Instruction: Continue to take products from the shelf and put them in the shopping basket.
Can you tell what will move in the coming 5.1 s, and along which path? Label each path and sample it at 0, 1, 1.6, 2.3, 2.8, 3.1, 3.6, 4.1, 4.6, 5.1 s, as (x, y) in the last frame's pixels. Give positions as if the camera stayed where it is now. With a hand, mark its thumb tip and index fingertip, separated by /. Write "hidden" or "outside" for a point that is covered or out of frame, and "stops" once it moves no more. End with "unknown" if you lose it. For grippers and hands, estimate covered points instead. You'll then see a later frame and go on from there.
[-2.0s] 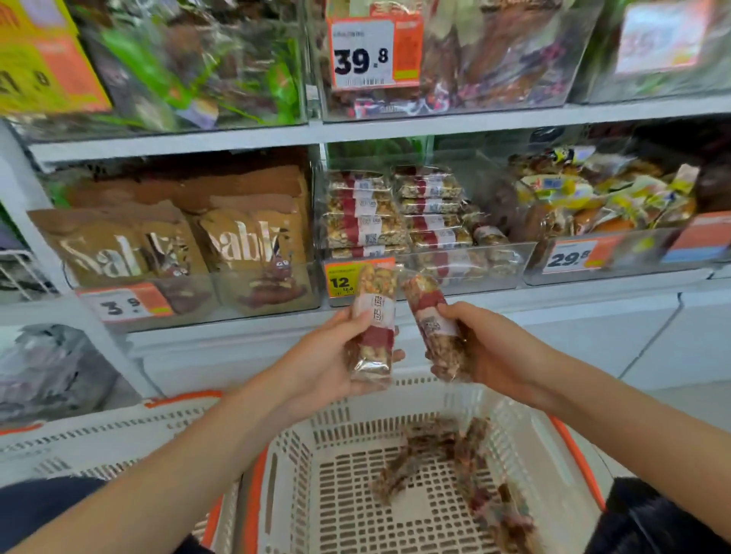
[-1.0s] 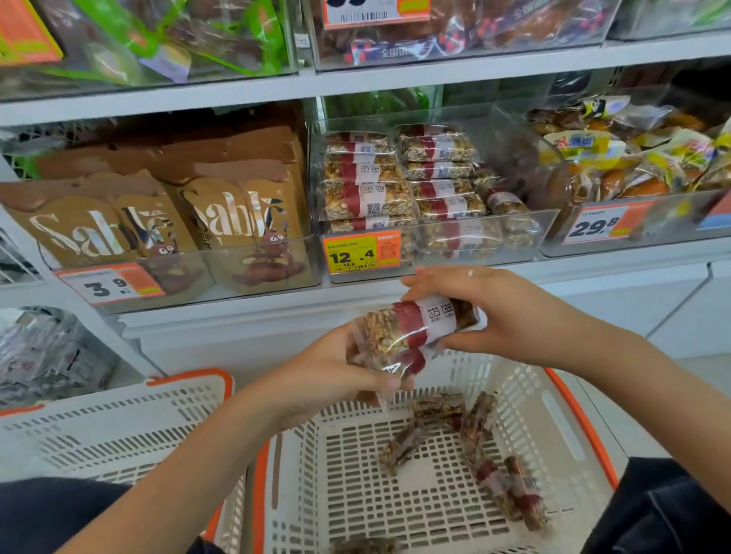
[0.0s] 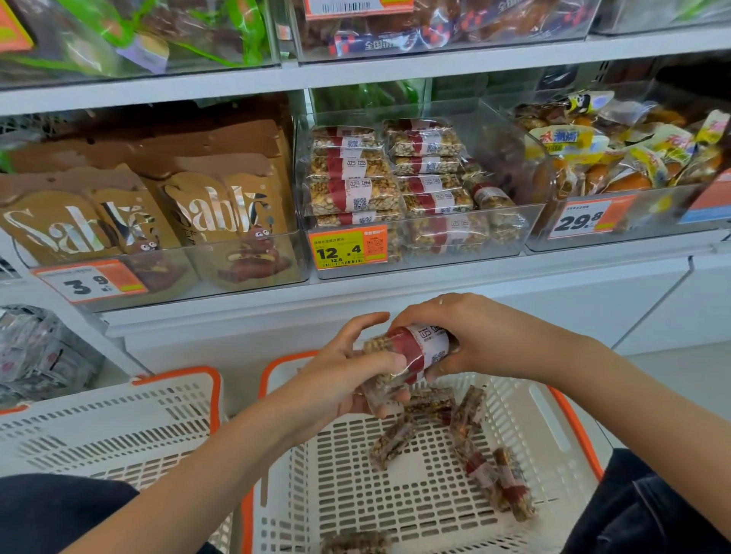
wrapped nut bar with red and white label: (388, 386) (430, 180) (436, 180) stops
wrapped nut bar with red and white label: (411, 348) (429, 159) stops
wrapped nut bar with red and white label: (392, 441) (392, 441) (392, 441) (392, 441) (392, 441) (392, 441) (399, 434) (401, 412) (404, 394) (377, 386)
wrapped nut bar with red and white label: (467, 410) (467, 410) (467, 410) (467, 410) (467, 410) (467, 410) (469, 404) (437, 402) (431, 400) (404, 397)
left hand: (414, 366)/(402, 316) (340, 270)/(335, 243) (340, 267)/(336, 241) (341, 273)/(338, 243) (342, 375)/(343, 346) (380, 448)/(378, 429) (392, 451)/(385, 427) (391, 414)/(402, 408) (414, 412)/(410, 382) (404, 440)/(393, 389)
right hand: (421, 376)/(386, 329) (437, 182)/(431, 146) (432, 178)/(434, 142) (423, 163)/(435, 136) (462, 330)/(473, 323) (464, 450)/(483, 432) (453, 414)/(472, 416) (432, 404)/(434, 402) (424, 411)/(426, 406) (427, 391)/(444, 343)

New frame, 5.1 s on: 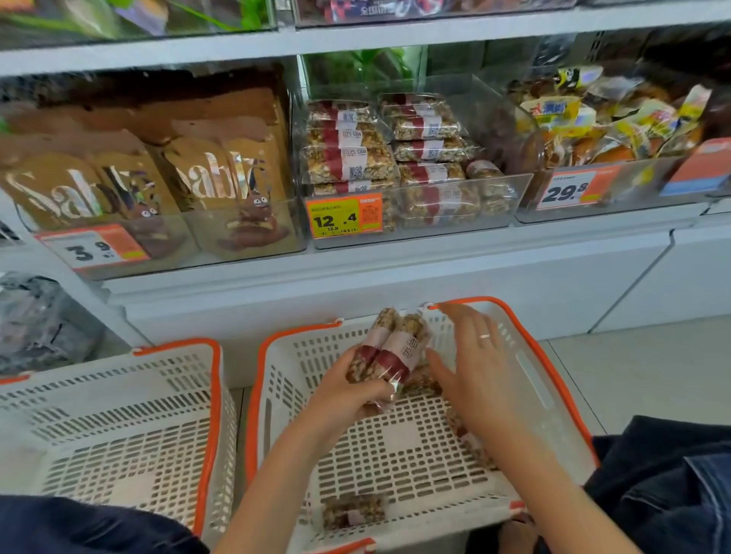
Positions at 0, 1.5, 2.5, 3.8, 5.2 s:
wrapped nut bar with red and white label: (372, 345) (470, 142) (429, 163) hidden (432, 163)
wrapped nut bar with red and white label: (397, 354) (476, 114) (427, 135) hidden (428, 133)
wrapped nut bar with red and white label: (414, 367) (414, 367) (414, 367) (414, 367) (381, 374)
wrapped nut bar with red and white label: hidden hidden hidden (465, 418) (408, 374)
left hand: (398, 393)/(387, 348) (342, 256)/(346, 227) (335, 239)/(360, 220) (396, 408)/(396, 383) (395, 387)/(381, 350)
right hand: (420, 349)/(436, 303) (481, 148)/(479, 120) (428, 162)/(430, 121) (470, 432)/(469, 421) (403, 361)/(403, 352)

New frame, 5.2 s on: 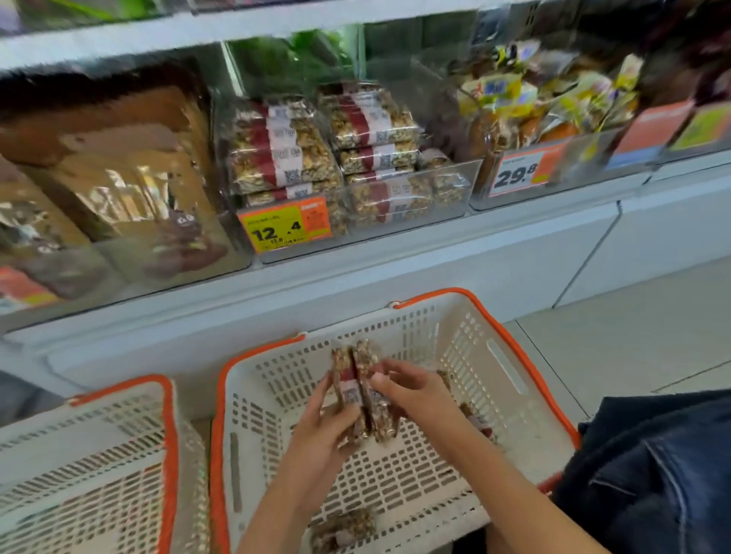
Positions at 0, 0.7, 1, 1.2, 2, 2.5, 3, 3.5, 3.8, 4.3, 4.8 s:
wrapped nut bar with red and white label: (347, 394) (355, 396) (380, 286) (385, 116) (387, 173) (393, 173) (393, 173) hidden hidden hidden hidden
wrapped nut bar with red and white label: (376, 391) (388, 387) (417, 275) (416, 93) (385, 147) stops
wrapped nut bar with red and white label: (477, 425) (477, 425) (477, 425) (477, 425) (477, 425) (477, 425) (477, 425) (477, 425) (477, 425) (464, 416) (401, 443)
wrapped nut bar with red and white label: (343, 530) (343, 530) (343, 530) (343, 530) (343, 530) (343, 530) (343, 530) (343, 530) (343, 530) (349, 522) (348, 474)
left hand: (363, 407)/(346, 366) (387, 423)/(350, 370) (350, 346)/(302, 261) (276, 282)/(274, 231) (280, 284)/(276, 241) (279, 284)/(276, 241) (281, 286)/(278, 241) (291, 324)/(290, 286) (314, 416)/(315, 385) (350, 532)/(342, 506) (346, 463)/(347, 471)
right hand: (370, 376)/(368, 366) (360, 408)/(365, 366) (389, 295)/(393, 256) (404, 142)/(400, 90) (390, 170)/(357, 135) (386, 161)/(352, 111) (348, 152)/(355, 117) (405, 119)/(401, 129) (428, 356)/(425, 345) (470, 430)/(462, 408) (395, 435)/(404, 421)

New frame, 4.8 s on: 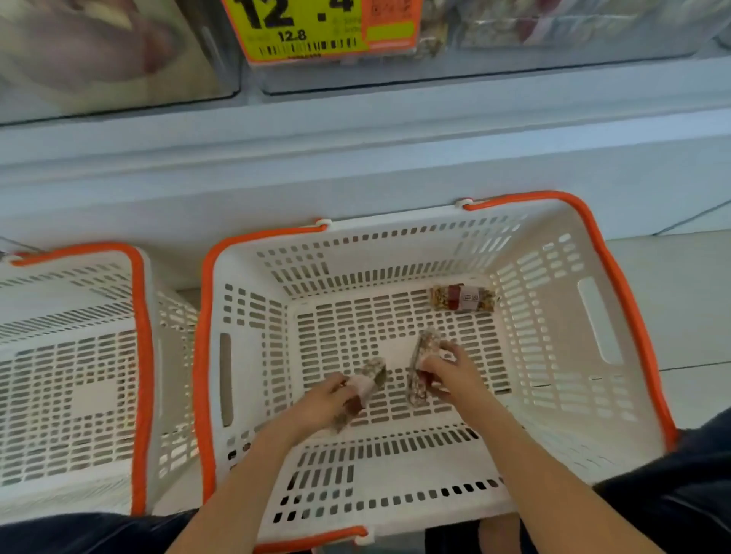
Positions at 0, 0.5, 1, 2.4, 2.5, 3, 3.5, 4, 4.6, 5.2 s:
wrapped nut bar with red and white label: (423, 367) (408, 362) (383, 376) hidden hidden hidden outside outside outside outside
wrapped nut bar with red and white label: (359, 392) (326, 386) (324, 434) hidden hidden hidden outside outside outside outside
left hand: (357, 380)/(357, 385) (321, 342)/(335, 338) (398, 440)/(368, 356) unknown
right hand: (420, 362)/(431, 345) (424, 348)/(388, 333) (360, 413)/(383, 326) unknown

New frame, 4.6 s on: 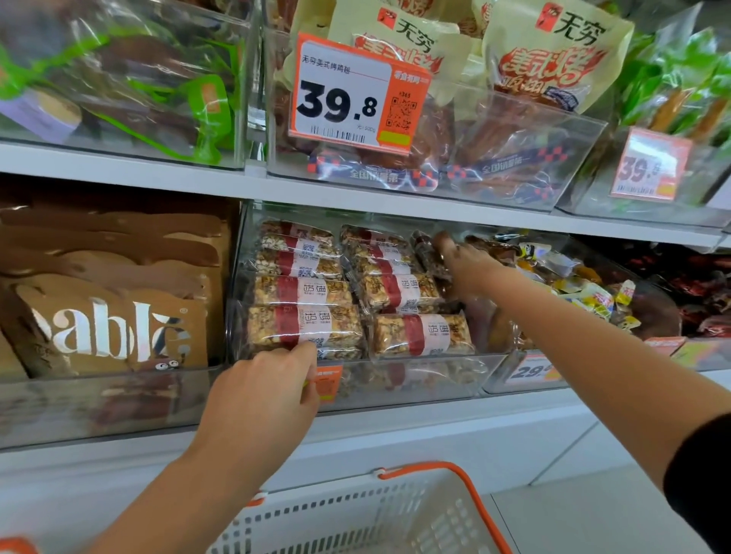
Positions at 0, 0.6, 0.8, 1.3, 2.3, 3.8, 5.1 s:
wrapped nut bar with red and white label: (420, 334) (420, 334) (420, 334) (408, 316) hidden (411, 321) (411, 321)
left hand: (315, 364)/(313, 366) (318, 375)/(315, 366) (319, 384)/(321, 359) (314, 386)/(319, 367) outside unknown
right hand: (451, 295)/(443, 246) (461, 281)/(457, 254) (440, 355)/(429, 311) (400, 333)/(390, 295) outside/(383, 549) unknown

